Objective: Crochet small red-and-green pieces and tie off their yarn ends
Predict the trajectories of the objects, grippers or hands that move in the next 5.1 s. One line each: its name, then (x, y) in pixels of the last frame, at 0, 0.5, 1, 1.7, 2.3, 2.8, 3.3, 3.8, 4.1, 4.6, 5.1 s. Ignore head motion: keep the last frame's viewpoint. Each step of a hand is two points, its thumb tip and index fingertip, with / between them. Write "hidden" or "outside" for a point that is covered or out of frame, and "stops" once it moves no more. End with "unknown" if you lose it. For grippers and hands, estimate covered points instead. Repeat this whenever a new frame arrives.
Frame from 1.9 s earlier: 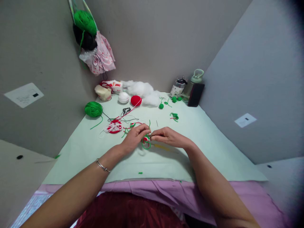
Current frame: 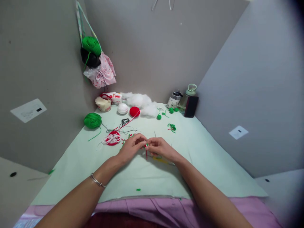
metal yarn needle: (155, 134) (155, 134) (155, 134) (155, 134) (155, 134) (155, 134) (155, 132) (155, 129) (154, 127) (148, 134) (149, 134)
short black yarn strand: (130, 131) (130, 131) (125, 132) (126, 122) (137, 129) hidden hidden hidden hidden (146, 134) (145, 132)
left hand: (148, 143)/(148, 143) (143, 138)/(143, 140) (122, 127)/(122, 129) (129, 119)/(131, 120) (138, 122)/(140, 124) (134, 127)/(137, 124) (143, 134)/(147, 132) (143, 137)/(148, 131) (143, 138)/(148, 132) (146, 142)/(151, 138) (143, 139)/(149, 131)
right hand: (145, 148)/(146, 150) (151, 138)/(149, 137) (138, 132)/(136, 135) (130, 121)/(132, 121) (141, 135)/(144, 135) (158, 145)/(156, 148) (158, 138)/(156, 140) (156, 130)/(155, 125) (153, 131)/(153, 121) (149, 135)/(150, 135) (149, 136)/(149, 136)

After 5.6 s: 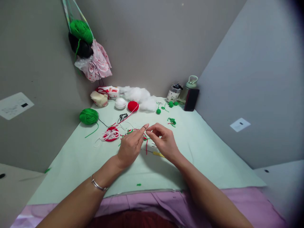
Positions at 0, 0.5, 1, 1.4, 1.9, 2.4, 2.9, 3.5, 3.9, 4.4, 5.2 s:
left hand: (143, 136)/(149, 127) (143, 136)/(150, 126) (143, 136)/(150, 125) (143, 136)/(149, 126) (142, 136)/(149, 126) (143, 136)/(148, 126) (143, 135)/(147, 126) (143, 136)/(148, 129) (145, 131)/(144, 130) (143, 131)/(141, 133) (141, 131)/(139, 135)
right hand: (147, 132)/(147, 134) (147, 132)/(146, 135) (149, 132)/(147, 135) (149, 133)/(147, 136) (149, 132)/(147, 136) (150, 132)/(148, 137) (147, 133)/(147, 136) (147, 132)/(147, 135) (148, 131)/(147, 135) (148, 132)/(147, 137) (151, 127)/(152, 130)

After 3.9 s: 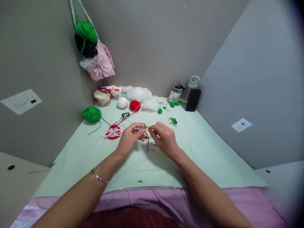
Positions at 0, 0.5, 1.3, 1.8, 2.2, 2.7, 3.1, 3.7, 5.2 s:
small red-and-green crocheted piece: (146, 137) (146, 137) (146, 137) (146, 137) (146, 137) (146, 137) (147, 138) (127, 119) (147, 131)
metal yarn needle: (147, 127) (147, 128) (151, 124) (161, 117) (172, 115) (192, 112) (170, 112) (168, 113) (150, 130)
short black yarn strand: (145, 127) (145, 127) (146, 126) (156, 125) (160, 123) (180, 127) (162, 125) (161, 128) (157, 139)
left hand: (147, 129)/(145, 128) (145, 128)/(143, 130) (143, 128)/(141, 132) (150, 133)/(151, 134) (150, 132)/(152, 127) (141, 128)/(142, 127) (143, 137)/(147, 137) (126, 118)/(126, 118) (147, 130)/(149, 130)
right hand: (150, 129)/(149, 133) (150, 130)/(149, 135) (153, 125)/(154, 128) (164, 117)/(166, 117) (175, 110)/(177, 113) (192, 109)/(193, 113) (172, 114)/(172, 114) (169, 115)/(168, 116) (152, 131)/(151, 132)

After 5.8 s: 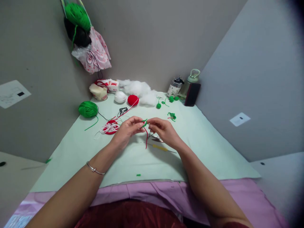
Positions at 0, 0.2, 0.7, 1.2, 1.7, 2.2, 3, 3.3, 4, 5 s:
small red-and-green crocheted piece: (144, 123) (144, 123) (144, 123) (143, 122) (146, 125) (145, 126) (148, 132) (150, 135) (148, 135) (145, 127)
metal yarn needle: (147, 122) (147, 123) (147, 123) (146, 122) (148, 124) (147, 124) (151, 122) (153, 122) (182, 104) (167, 112)
short black yarn strand: (150, 133) (149, 133) (150, 132) (152, 134) (151, 133) (150, 133) (152, 133) (153, 133) (163, 123) (155, 123)
left hand: (146, 124)/(143, 123) (145, 123)/(143, 122) (144, 122)/(141, 121) (144, 122)/(141, 121) (146, 124)/(144, 122) (146, 124)/(143, 124) (149, 135)/(146, 132) (150, 133)/(148, 132) (151, 135)/(147, 133) (146, 127)/(142, 125)
right hand: (149, 126)/(146, 125) (150, 125)/(147, 126) (150, 125)/(144, 124) (153, 127)/(143, 124) (150, 125)/(149, 126) (149, 126)/(148, 127) (145, 128)/(142, 131) (153, 116)/(155, 122) (181, 103)/(182, 108) (167, 111)/(168, 111)

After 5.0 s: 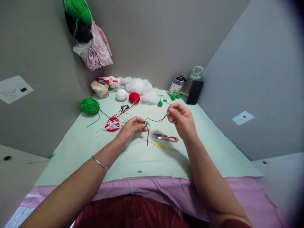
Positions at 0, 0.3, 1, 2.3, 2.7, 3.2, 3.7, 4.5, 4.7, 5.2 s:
small red-and-green crocheted piece: (147, 124) (144, 121) (145, 123) (149, 118) (152, 114) (148, 119) (146, 123) (147, 128) (147, 132) (147, 135)
metal yarn needle: (169, 110) (147, 125) (147, 125) (150, 117) (154, 113) (149, 116) (146, 119) (147, 123) (148, 125) (169, 114)
short black yarn strand: (157, 120) (149, 129) (149, 131) (151, 122) (155, 115) (150, 123) (149, 125) (149, 131) (148, 134) (161, 125)
left hand: (148, 124)/(144, 123) (145, 121)/(140, 120) (146, 124)/(141, 122) (148, 124)/(145, 114) (147, 129)/(150, 124) (147, 119)/(148, 120) (146, 122)/(145, 123) (149, 125)/(146, 126) (150, 129)/(147, 130) (151, 132)/(148, 133)
right hand: (169, 108)/(170, 109) (150, 125)/(147, 128) (152, 127)/(149, 129) (153, 120)/(151, 122) (157, 116)/(155, 116) (153, 120)/(149, 120) (153, 119)/(147, 117) (150, 123)/(148, 122) (148, 124)/(147, 127) (170, 106)/(170, 111)

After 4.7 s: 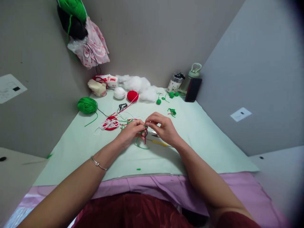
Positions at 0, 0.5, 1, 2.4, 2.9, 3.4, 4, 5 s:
small red-and-green crocheted piece: (145, 130) (145, 133) (145, 130) (147, 116) (145, 117) stops
metal yarn needle: (146, 124) (167, 111) (189, 98) hidden hidden (157, 113) (168, 105) (149, 119)
short black yarn strand: (146, 132) (159, 123) (162, 120) (151, 122) (148, 122) (151, 119) (157, 114) (149, 118)
left hand: (148, 127)/(145, 128) (149, 130)/(146, 131) (148, 128)/(146, 129) (139, 115)/(135, 119) (138, 111)/(133, 116) (146, 121)/(144, 121) (143, 119)/(140, 119) (144, 119)/(144, 119)
right hand: (146, 122)/(145, 125) (168, 104)/(168, 109) (189, 94)/(188, 101) (151, 115)/(152, 119) (148, 117)/(150, 121) (160, 111)/(158, 101) (169, 104)/(167, 105) (152, 122)/(149, 124)

